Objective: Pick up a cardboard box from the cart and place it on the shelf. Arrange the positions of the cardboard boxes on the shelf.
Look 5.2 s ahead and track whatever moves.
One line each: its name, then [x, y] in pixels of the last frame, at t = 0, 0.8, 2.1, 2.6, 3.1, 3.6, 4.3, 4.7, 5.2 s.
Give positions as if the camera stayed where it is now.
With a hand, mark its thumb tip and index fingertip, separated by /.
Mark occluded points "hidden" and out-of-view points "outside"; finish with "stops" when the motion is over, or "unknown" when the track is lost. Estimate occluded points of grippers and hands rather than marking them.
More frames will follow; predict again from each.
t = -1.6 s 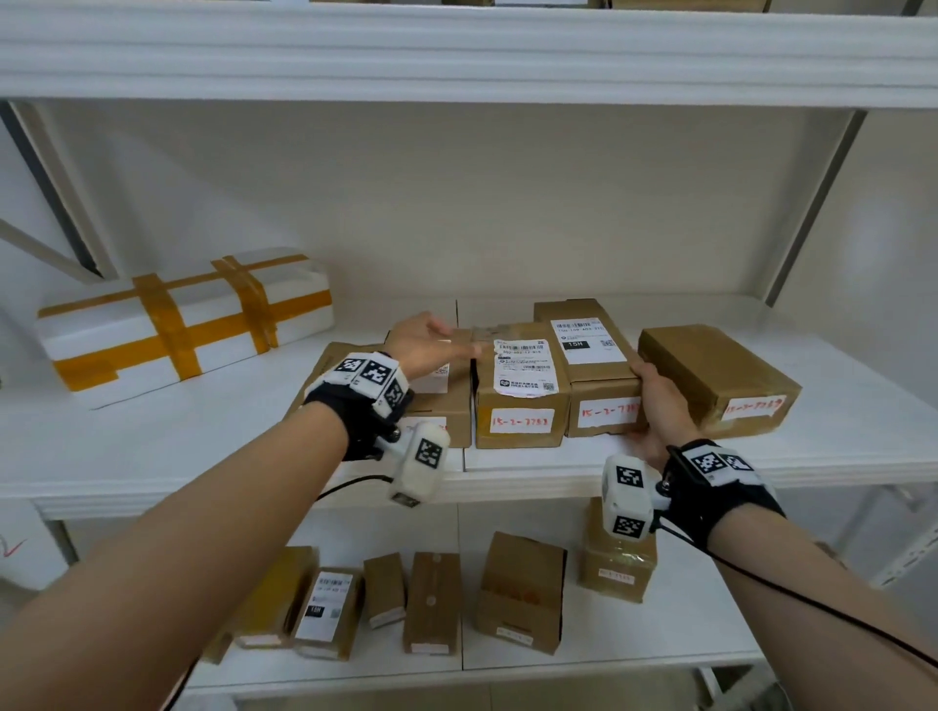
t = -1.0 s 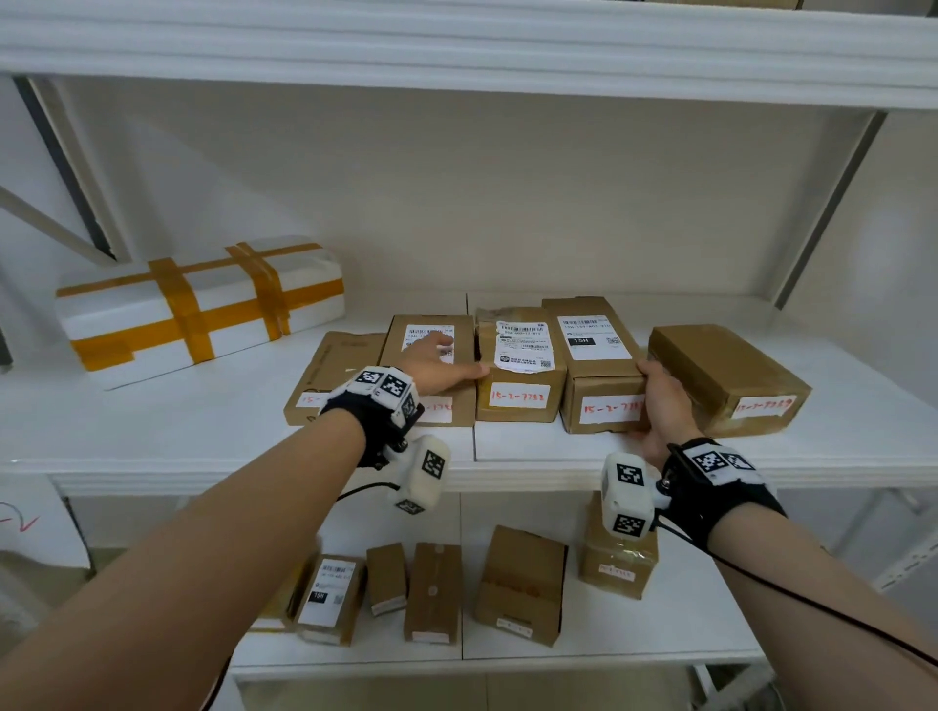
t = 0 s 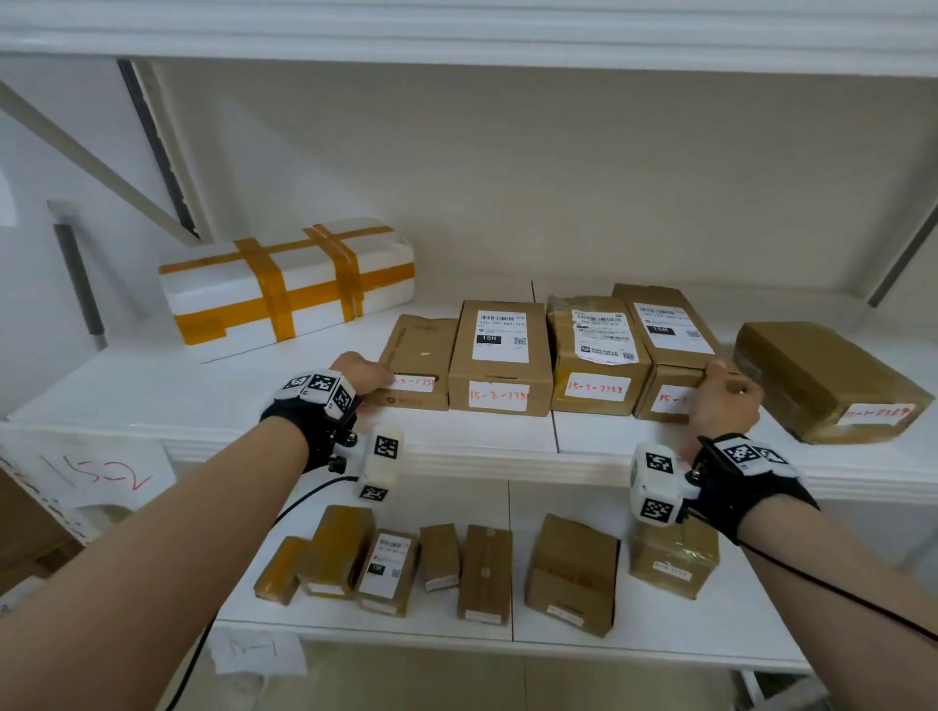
flat thin cardboard box: [416, 359] [388, 324] [403, 330] [418, 324] [448, 302] [452, 290] [458, 306] stops
cardboard box with flat shipping label: [501, 356] [501, 356] [476, 350] [486, 344] [514, 317] [520, 299] stops
taped cardboard box with crumpled label: [596, 355] [596, 355] [596, 355] [579, 338] [598, 312] [598, 302] [590, 298] stops
long cardboard box with shipping label: [671, 349] [657, 344] [641, 340] [652, 334] [663, 306] [663, 298] [649, 280] stops
plain brown taped cardboard box: [830, 381] [830, 381] [768, 354] [733, 342] [737, 316] [731, 296] [730, 304] stops
left hand: [393, 378]/[375, 383] [371, 387]/[366, 365] [455, 358]/[403, 347] [467, 365]/[431, 350] [503, 330]/[451, 326] [512, 308]/[456, 298] [495, 284]/[487, 304] [460, 139]/[459, 173] outside
right hand: [723, 363]/[732, 378] [708, 360]/[707, 375] [794, 360]/[838, 376] [751, 346]/[792, 357] [743, 321]/[794, 326] [705, 327]/[728, 312] [645, 287]/[637, 296] [580, 61]/[560, 100] outside

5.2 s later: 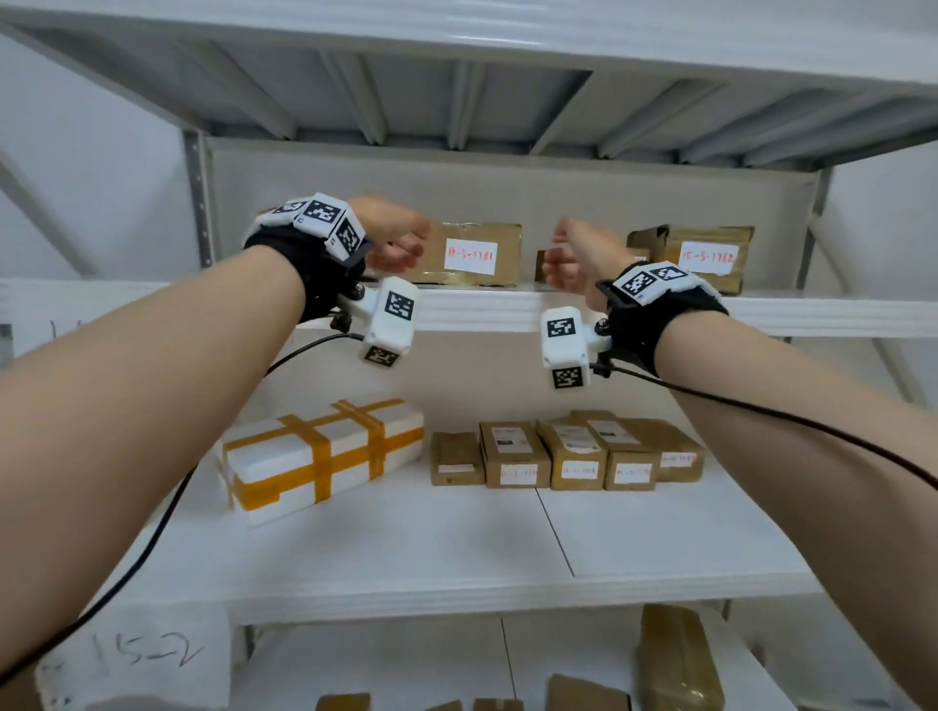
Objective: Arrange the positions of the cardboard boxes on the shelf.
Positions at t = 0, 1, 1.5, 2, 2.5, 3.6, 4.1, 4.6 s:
cardboard box labelled 15-3-7780: [352, 246] [352, 246] [352, 246] [345, 236] [348, 241] [413, 243] [416, 245] [435, 241]
cardboard box labelled 15-3-7781: [466, 254] [464, 252] [463, 253] [461, 253] [451, 252] [511, 254] stops
cardboard box labelled 15-3-7782: [695, 258] [695, 258] [695, 258] [695, 258] [695, 258] [660, 249] [672, 253] [651, 148]
left hand: [429, 231]/[428, 238] [434, 224]/[422, 234] [376, 167]/[357, 167] [310, 193]/[279, 192] [346, 209]/[311, 224] [414, 223]/[381, 237] [417, 218]/[383, 231] [437, 195]/[409, 189]
right hand: [556, 238]/[549, 243] [515, 214]/[513, 229] [512, 228]/[518, 241] [506, 228]/[508, 239] [506, 223]/[505, 241] [669, 219]/[702, 207] [671, 238]/[728, 231] [651, 145]/[703, 160]

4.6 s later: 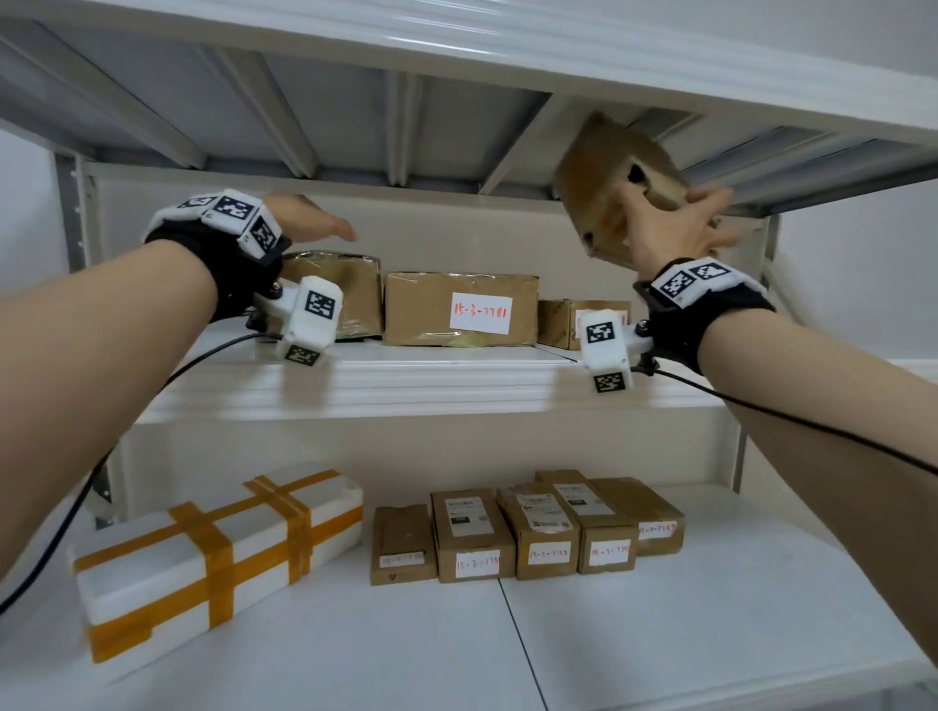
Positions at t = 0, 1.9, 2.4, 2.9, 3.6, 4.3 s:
cardboard box labelled 15-3-7780: [340, 293] [340, 293] [353, 301] [360, 283] hidden hidden
low cardboard box labelled 15-3-7791: [579, 321] hidden hidden hidden [621, 317] [593, 311]
cardboard box labelled 15-3-7782: [619, 188] [571, 311] [546, 305] stops
left hand: [361, 237]/[329, 229] [439, 290]/[431, 269] [383, 300]/[376, 291] [414, 294]/[380, 286] [451, 284]/[430, 274] [456, 281]/[442, 272]
right hand: [621, 183]/[678, 202] [531, 271]/[582, 283] [531, 300]/[542, 300] [511, 307]/[510, 302] [644, 301]/[649, 305] [572, 289]/[585, 295]

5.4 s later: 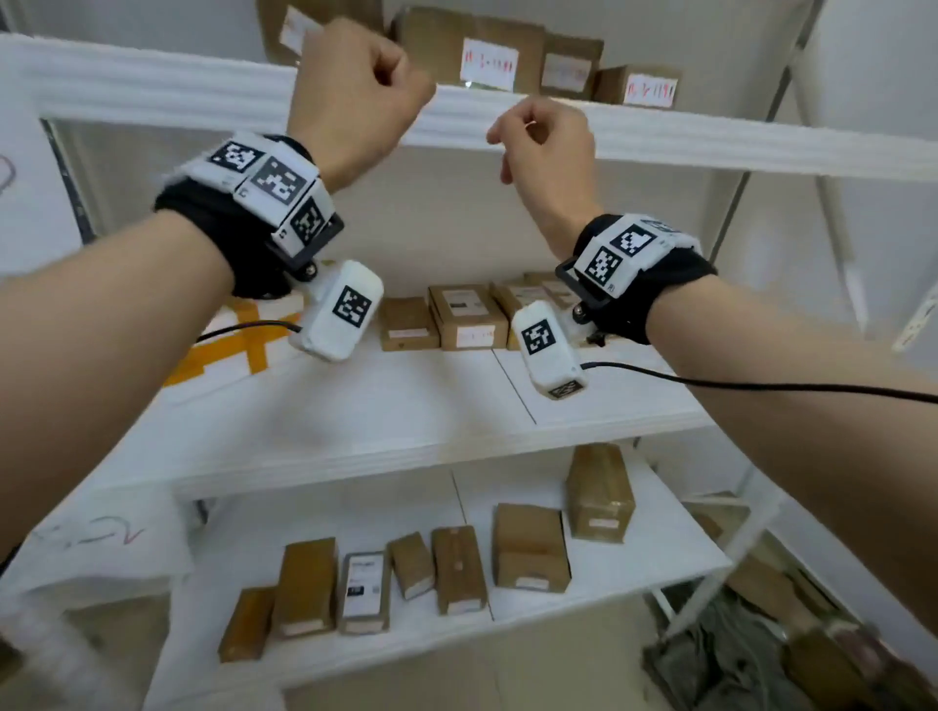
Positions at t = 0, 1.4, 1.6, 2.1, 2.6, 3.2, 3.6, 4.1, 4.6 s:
yellow-taped cardboard box: [306, 586] [306, 586] [306, 586] [306, 586] [306, 586] [313, 603] [324, 600] [332, 595] [324, 604]
small taped box with shipping label: [365, 591] [365, 591] [365, 591] [365, 602] [365, 615] [375, 651] [375, 651] [375, 651] [380, 638]
tiny cardboard box: [412, 564] [418, 596] [418, 593] [416, 605] [411, 596] [411, 596] [415, 620] [449, 620] [460, 645]
narrow cardboard box with clear tape: [459, 569] [451, 622] [451, 621] [452, 617] [442, 626] [433, 613] [405, 644] [428, 618] [360, 643]
left hand: [417, 90]/[397, 123] [423, 579]/[423, 556] [420, 585]/[425, 565] [414, 593]/[425, 580] [356, 603]/[356, 576] [334, 621]/[326, 591] [351, 622]/[336, 590] [358, 616]/[341, 590] [337, 630]/[334, 584]
right hand: [511, 133]/[496, 149] [470, 570]/[464, 577] [474, 570]/[463, 574] [467, 577]/[466, 570] [433, 587]/[456, 558] [435, 556]/[461, 537] [420, 564]/[407, 565] [440, 560]/[447, 543] [364, 576]/[360, 556]

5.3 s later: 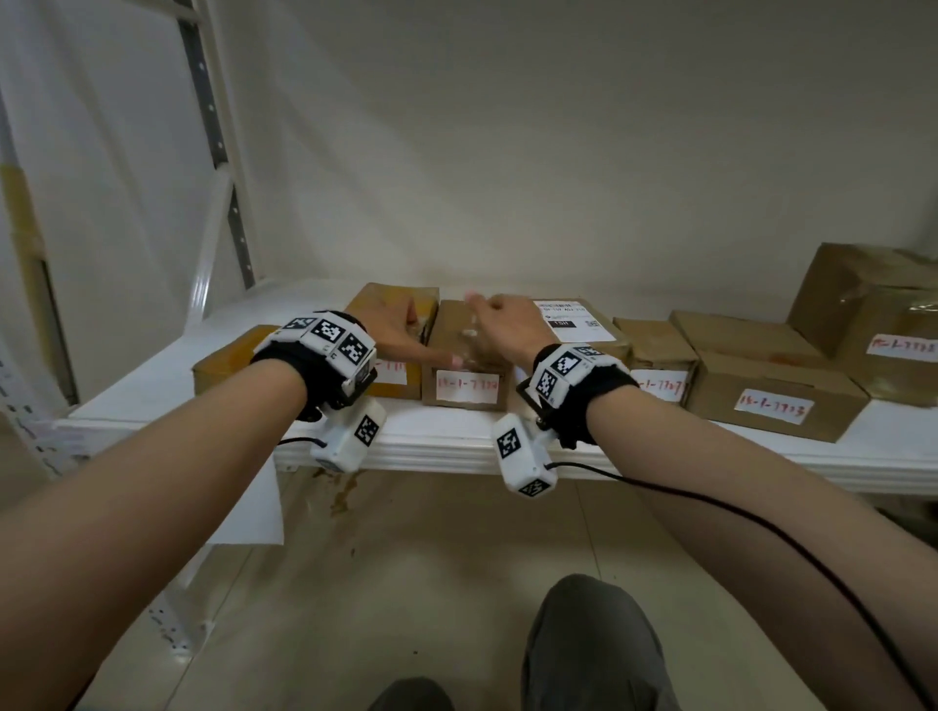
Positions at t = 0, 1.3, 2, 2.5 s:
small flat yellow-taped box: [232, 361] [346, 315] [379, 283] hidden
yellow-taped cardboard box: [396, 334] [437, 291] [469, 259] [474, 256]
small taped box with shipping label: [582, 328] [561, 324] [560, 294] [561, 289]
tiny cardboard box: [657, 359] [627, 320] [618, 280] [621, 275]
narrow cardboard box with clear tape: [466, 356] [485, 332] [494, 301] [497, 295]
wide cardboard box: [768, 374] [706, 319] [685, 284] [689, 277]
left hand: [460, 356]/[412, 321] [447, 342]/[397, 286] [469, 308]/[416, 265] [470, 299]/[421, 263]
right hand: [472, 291]/[476, 318] [646, 326]/[695, 333] [632, 297]/[681, 298] [646, 288]/[682, 290]

